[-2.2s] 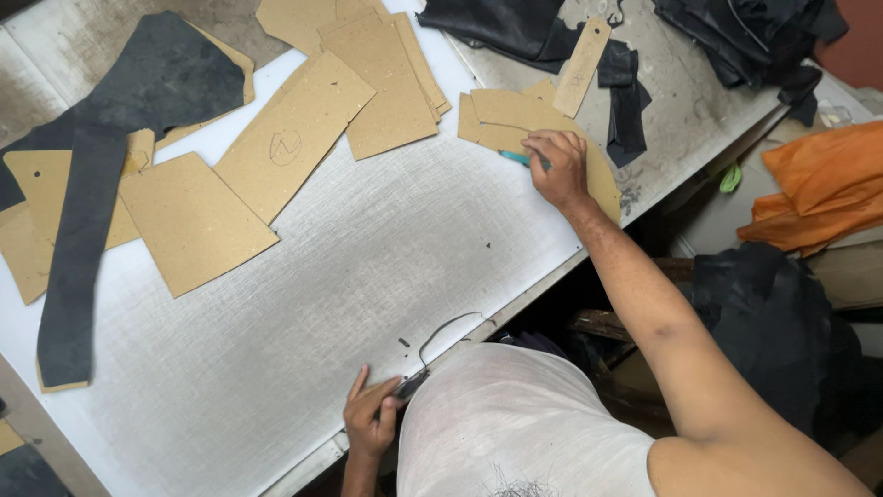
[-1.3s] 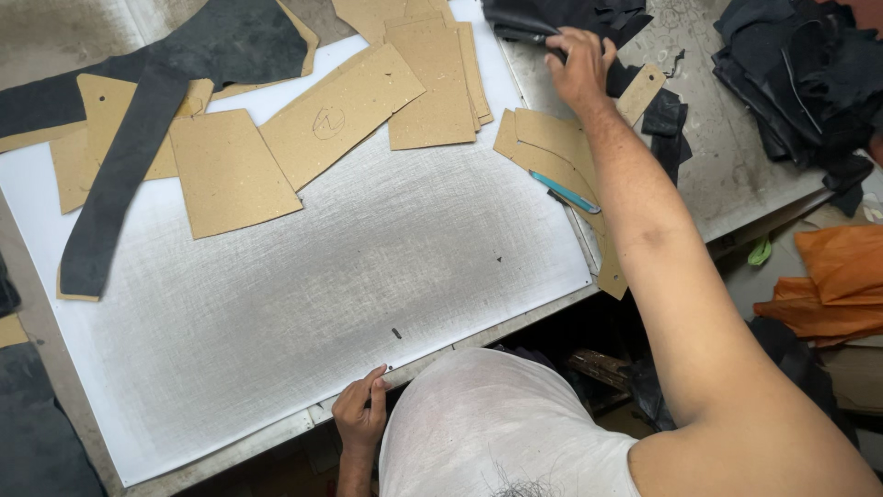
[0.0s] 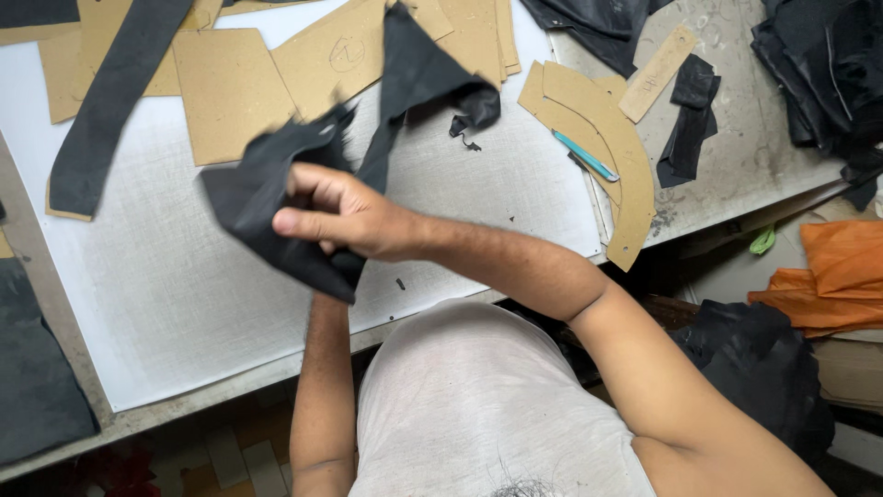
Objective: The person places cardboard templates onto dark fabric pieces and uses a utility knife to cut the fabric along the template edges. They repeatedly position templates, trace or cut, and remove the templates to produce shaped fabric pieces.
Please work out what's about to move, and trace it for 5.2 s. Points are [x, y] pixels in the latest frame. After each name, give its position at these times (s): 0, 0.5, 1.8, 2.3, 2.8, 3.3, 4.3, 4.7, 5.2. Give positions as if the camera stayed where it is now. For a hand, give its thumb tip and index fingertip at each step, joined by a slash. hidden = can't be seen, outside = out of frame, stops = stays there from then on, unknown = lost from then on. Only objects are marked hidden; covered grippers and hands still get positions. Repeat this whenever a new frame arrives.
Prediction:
ragged black leather piece: [297, 186] [285, 138] [354, 192] [366, 207] [362, 204] [362, 208] [387, 199] [389, 195] [387, 192]
left hand: [344, 203]/[329, 183] [197, 247]/[181, 236] [166, 309]/[164, 293] [352, 219]/[346, 185] [479, 255]/[462, 190] [350, 198]/[304, 161] [311, 230]/[289, 242] [283, 251]/[251, 263] [245, 247]/[227, 259]
right hand: [281, 218]/[257, 197] [467, 0]/[461, 1] [446, 188]/[451, 143] [461, 195]/[471, 139] [509, 133]/[527, 90] [415, 165]/[425, 105] [346, 255]/[349, 190] [353, 248]/[361, 182] [325, 330]/[297, 262]

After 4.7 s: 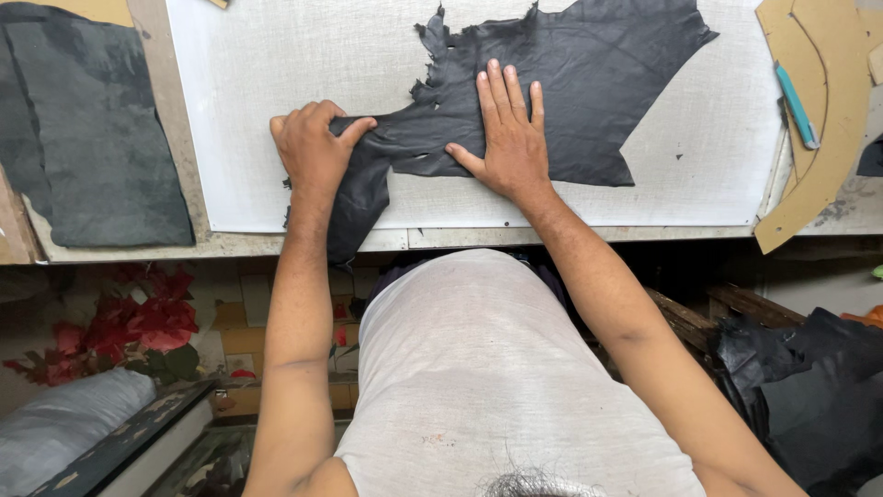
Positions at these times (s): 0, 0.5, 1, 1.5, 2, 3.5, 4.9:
teal utility knife: [796, 106] [796, 106] [796, 106] [796, 106] [796, 106] [769, 153] [758, 133]
ragged black leather piece: [510, 104] [507, 99] [513, 92] [528, 95] [510, 99] [492, 124] [492, 124]
left hand: [374, 124]/[339, 126] [337, 106]/[315, 112] [408, 96]/[418, 81] [519, 43]/outside [499, 17]/[475, 18] outside outside
right hand: [447, 149]/[484, 76] [392, 223]/[388, 143] [596, 94]/[653, 41] [589, 99]/[645, 51] [514, 119]/[555, 46] [747, 167]/[753, 155] [743, 140]/[752, 122]

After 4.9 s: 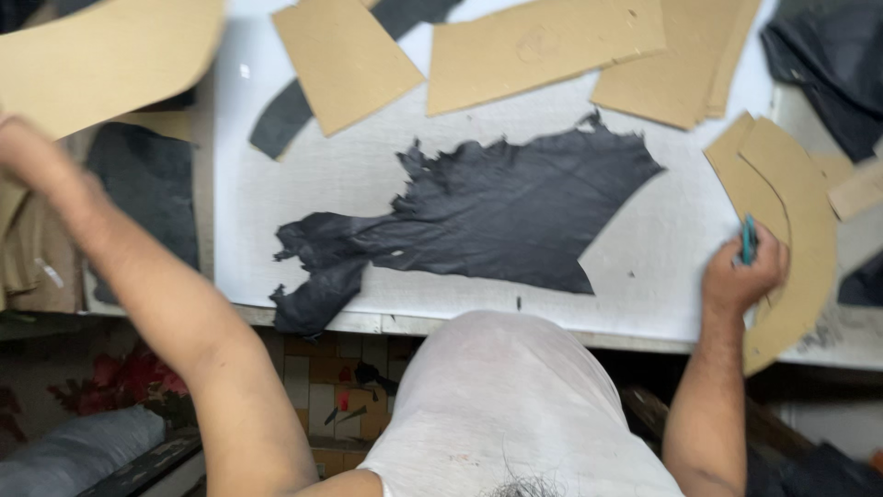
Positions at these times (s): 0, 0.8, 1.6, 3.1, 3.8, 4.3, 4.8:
teal utility knife: [748, 242] [707, 235] [600, 236] [721, 203] [751, 191] [751, 173] [728, 201]
ragged black leather piece: [483, 214] [483, 214] [473, 243] [541, 240] [539, 241] [540, 240] [525, 248]
curved sleeve-shaped cardboard template: [103, 58] [609, 175] [570, 202] [615, 182] [604, 180] [601, 177] [588, 185]
left hand: [66, 125]/[71, 120] [466, 198]/[486, 193] [481, 163]/[462, 160] [573, 137]/[558, 139] [523, 234]/[503, 177] [522, 235]/[502, 177] [521, 244]/[501, 186]
right hand: [744, 245]/[750, 229] [734, 201]/[686, 179] [566, 249]/[584, 202] [653, 212]/[684, 183] [700, 188]/[702, 177] [697, 180]/[715, 188] [687, 203]/[694, 189]

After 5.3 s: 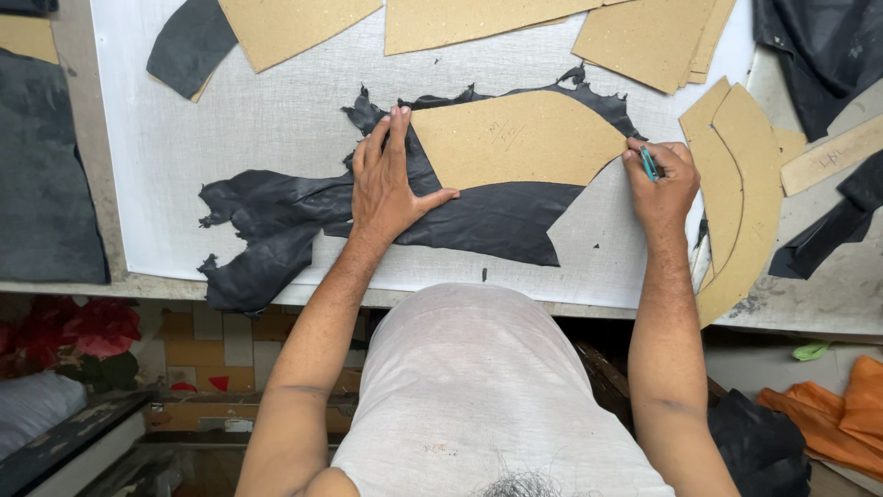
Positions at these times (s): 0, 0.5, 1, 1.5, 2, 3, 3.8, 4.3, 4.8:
teal utility knife: [648, 163] [651, 166] [622, 126] hidden hidden [572, 270] hidden hidden [560, 171]
ragged black leather piece: [462, 214] [474, 209] [462, 207] [462, 207] [462, 207] [436, 206] [415, 197] stops
curved sleeve-shaped cardboard template: [513, 138] [532, 137] [508, 137] [528, 130] stops
left hand: [457, 202]/[400, 116] [460, 195]/[434, 125] [470, 194]/[440, 128] [473, 177]/[448, 143] [475, 181]/[449, 138] [448, 130]/[454, 126] [475, 90]/[531, 89] [473, 87]/[531, 83] [446, 99]/[514, 91]
right hand: [628, 153]/[631, 144] [633, 156]/[637, 146] [608, 145]/[618, 109] [417, 106]/[408, 94] [597, 116]/[581, 103] [574, 285]/[568, 270] [436, 141]/[432, 126] [470, 208]/[458, 183] [500, 177]/[480, 171]

